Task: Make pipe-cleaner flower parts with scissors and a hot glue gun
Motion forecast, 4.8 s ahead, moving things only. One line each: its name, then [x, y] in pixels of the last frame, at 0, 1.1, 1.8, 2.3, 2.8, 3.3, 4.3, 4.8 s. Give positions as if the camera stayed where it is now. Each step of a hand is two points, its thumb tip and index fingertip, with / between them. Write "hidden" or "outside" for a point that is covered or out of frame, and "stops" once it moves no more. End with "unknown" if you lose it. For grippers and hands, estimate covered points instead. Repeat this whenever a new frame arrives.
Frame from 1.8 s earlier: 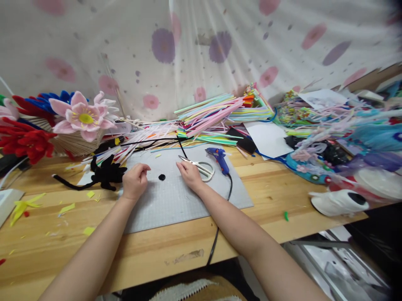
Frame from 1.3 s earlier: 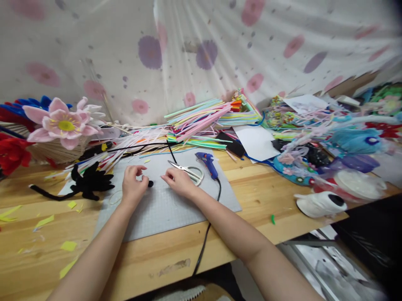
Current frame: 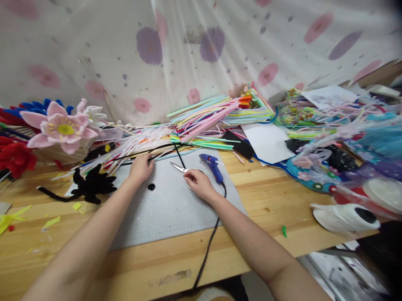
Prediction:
white thread spool: [345, 218] [345, 218] [345, 218] [345, 218] [345, 218] [345, 218] [276, 201] [149, 224]
left hand: [153, 160]/[151, 155] [145, 155]/[146, 147] [147, 157]/[146, 149] [150, 151]/[150, 144] [148, 171]/[150, 167] [145, 180]/[147, 177] [171, 215]/[165, 199] [130, 217]/[156, 210]
right hand: [186, 178]/[183, 178] [186, 178]/[183, 178] [186, 179]/[183, 178] [186, 178]/[183, 178] [187, 177]/[183, 175] [192, 185]/[187, 180] [287, 202]/[292, 185] [157, 205]/[158, 198]

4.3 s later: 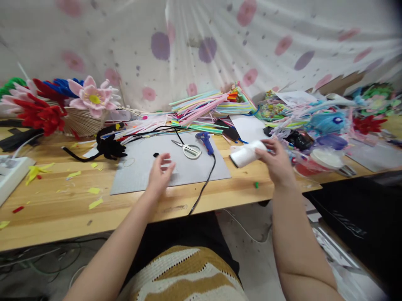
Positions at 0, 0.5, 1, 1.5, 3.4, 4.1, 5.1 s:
white thread spool: [247, 154] [157, 171] [140, 168] [143, 170] [84, 171] [130, 152] hidden
left hand: [174, 163]/[170, 156] [144, 162]/[162, 163] [128, 161]/[153, 161] [149, 172]/[147, 167] [101, 171]/[96, 159] [136, 165]/[131, 145] unknown
right hand: [254, 152]/[258, 143] [165, 153]/[164, 152] [163, 175]/[163, 177] [176, 142]/[177, 145] [271, 109]/[260, 120] [131, 170]/[133, 174] [207, 154]/[203, 141]

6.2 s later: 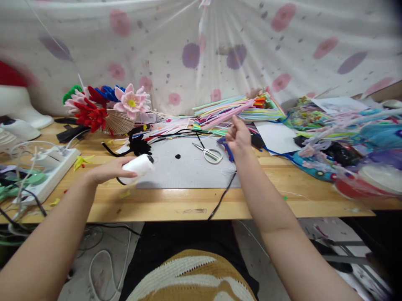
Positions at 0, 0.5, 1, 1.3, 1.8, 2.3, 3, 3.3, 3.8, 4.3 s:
white thread spool: [138, 168] [89, 162] [85, 153] [109, 144] [126, 137] [146, 135] [140, 130] [178, 142] [325, 173] [341, 187]
white-handled scissors: [209, 153] [209, 153] [209, 153] [209, 153] [206, 151] [180, 157] [191, 153] [202, 153] stops
left hand: [137, 174]/[143, 165] [95, 163]/[98, 157] [95, 154]/[97, 147] [115, 147]/[117, 141] [135, 139]/[131, 134] [152, 145]/[146, 128] [149, 139]/[141, 128] [183, 149]/[177, 135] [182, 156]/[181, 152] [160, 152]/[161, 153]
right hand: [231, 114]/[238, 127] [296, 132]/[300, 138] [286, 158]/[292, 157] [232, 141]/[235, 138] [209, 153]/[213, 155] [180, 170]/[186, 157] [195, 155]/[197, 148] [178, 160]/[178, 141] [298, 173]/[329, 169] [317, 186]/[347, 190]

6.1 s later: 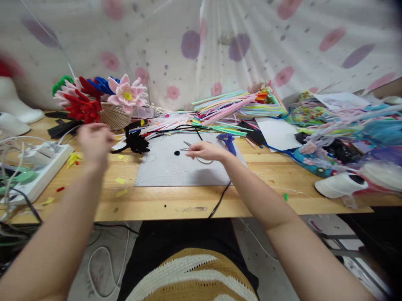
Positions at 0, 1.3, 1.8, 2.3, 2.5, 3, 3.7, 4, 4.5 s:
white-handled scissors: [200, 155] [200, 155] [200, 155] [200, 155] [200, 155] [199, 150] [198, 148] [197, 146] [189, 153]
length of white thread: [154, 149] [162, 146] [174, 147] [187, 156] [186, 150] [176, 162] [173, 165] [171, 165] [171, 162]
left hand: [114, 122]/[110, 119] [107, 130]/[105, 130] unknown
right hand: [186, 155]/[193, 159] [212, 153]/[217, 159] [192, 150]/[190, 154] [186, 158]/[189, 162] [194, 148]/[195, 151] [208, 151]/[206, 147] [199, 151]/[199, 150] [200, 153]/[203, 147] [188, 162]/[197, 154]

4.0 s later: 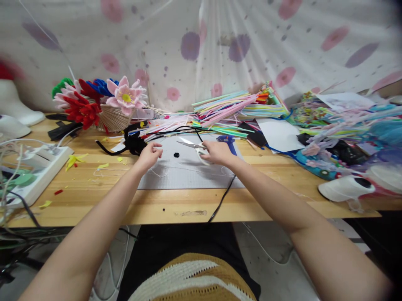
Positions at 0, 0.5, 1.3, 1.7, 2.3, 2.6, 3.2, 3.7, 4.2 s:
white-handled scissors: [197, 148] [188, 156] [205, 153] stops
length of white thread: [170, 168] [169, 166] [185, 168] [190, 168] [183, 150] [194, 150] [171, 139] [161, 165] [160, 167]
tangled white thread scrap: hidden hidden [221, 171] [225, 167] [189, 123] [203, 107] [181, 136] [175, 70] hidden
left hand: [164, 150]/[163, 147] [167, 150]/[165, 146] [162, 157]/[164, 153] [166, 158]/[166, 156] [199, 148]/[185, 130] [201, 149]/[202, 155] [169, 116]/[170, 121] [169, 141]/[169, 140] [166, 148]/[166, 153]
right hand: [200, 155]/[203, 149] [188, 164]/[196, 156] [222, 171]/[220, 163] [232, 167]/[229, 162] [189, 118]/[193, 110] [209, 103]/[214, 96] [180, 139]/[178, 135] [179, 67]/[181, 63] unknown

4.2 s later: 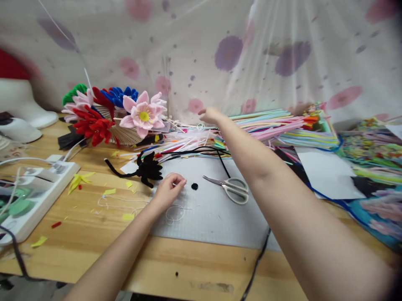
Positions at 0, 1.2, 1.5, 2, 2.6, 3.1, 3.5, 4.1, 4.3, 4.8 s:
length of white thread: [176, 206] [202, 200] [205, 203] [205, 203] [206, 204] [206, 204] [213, 201] [212, 198] [215, 195] [210, 198]
left hand: [186, 180]/[185, 184] [201, 199]/[199, 198] [213, 206]/[203, 199] [209, 205]/[199, 195] [209, 205]/[199, 193] [212, 207]/[201, 194] [213, 209]/[203, 195] [216, 214]/[213, 196] [215, 212]/[210, 191] [208, 205]/[202, 186]

